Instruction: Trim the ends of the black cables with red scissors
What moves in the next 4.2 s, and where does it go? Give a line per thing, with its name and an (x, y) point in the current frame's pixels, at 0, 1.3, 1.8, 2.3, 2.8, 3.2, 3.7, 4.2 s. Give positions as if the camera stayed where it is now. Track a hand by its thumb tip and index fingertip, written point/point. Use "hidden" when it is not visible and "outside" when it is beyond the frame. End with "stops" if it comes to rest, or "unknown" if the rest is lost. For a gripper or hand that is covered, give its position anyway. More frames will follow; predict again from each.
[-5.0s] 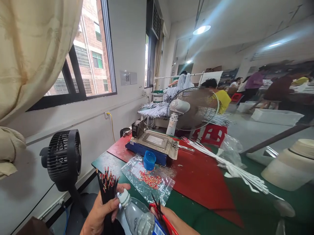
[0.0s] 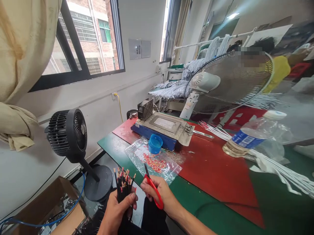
bundle of black cables: (124, 191) (120, 182) (118, 183) (118, 183) (116, 187) (116, 190) (123, 194) (124, 200)
red scissors: (153, 188) (146, 197) (145, 198) (145, 200) (146, 200) (149, 193) (148, 199) (145, 198)
left hand: (135, 191)/(135, 193) (132, 178)/(131, 182) (131, 180)/(129, 183) (131, 182)/(129, 184) (129, 184)/(127, 187) (130, 193)/(127, 187) (136, 199)/(133, 193) (135, 205)/(134, 200)
right hand: (140, 186)/(145, 192) (136, 194)/(150, 198) (135, 197)/(151, 201) (137, 198)/(152, 204) (140, 200)/(151, 209) (139, 191)/(141, 201) (139, 195)/(143, 210) (135, 195)/(142, 207)

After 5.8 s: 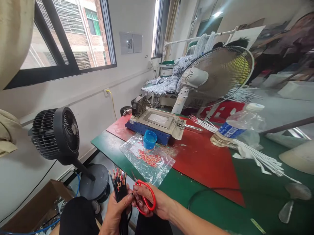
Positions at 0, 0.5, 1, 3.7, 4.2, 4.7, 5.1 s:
right hand: (135, 185)/(135, 200) (134, 185)/(137, 202) (132, 186)/(137, 200) (133, 186)/(138, 197) (133, 192)/(135, 199) (131, 189)/(138, 201) (132, 192)/(135, 203)

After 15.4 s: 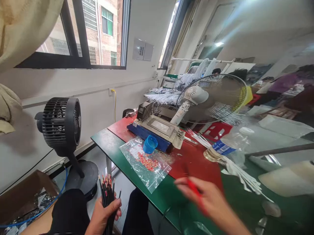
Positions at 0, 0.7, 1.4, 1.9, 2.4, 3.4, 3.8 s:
bundle of black cables: (108, 197) (114, 191) (106, 189) (107, 190) (107, 192) (114, 197) (115, 199)
red scissors: (193, 187) (141, 186) (133, 206) (133, 206) (131, 207) (136, 200) (136, 199)
left hand: (121, 196)/(116, 196) (124, 188)/(122, 203) (118, 187)/(116, 189) (120, 189)/(117, 189) (119, 189)/(117, 190) (126, 199)/(123, 204) (125, 199)/(125, 208)
right hand: (169, 191)/(168, 190) (132, 187)/(132, 194) (123, 204)/(132, 215) (123, 204)/(137, 212) (120, 204)/(135, 212) (127, 195)/(130, 209) (129, 191)/(129, 209)

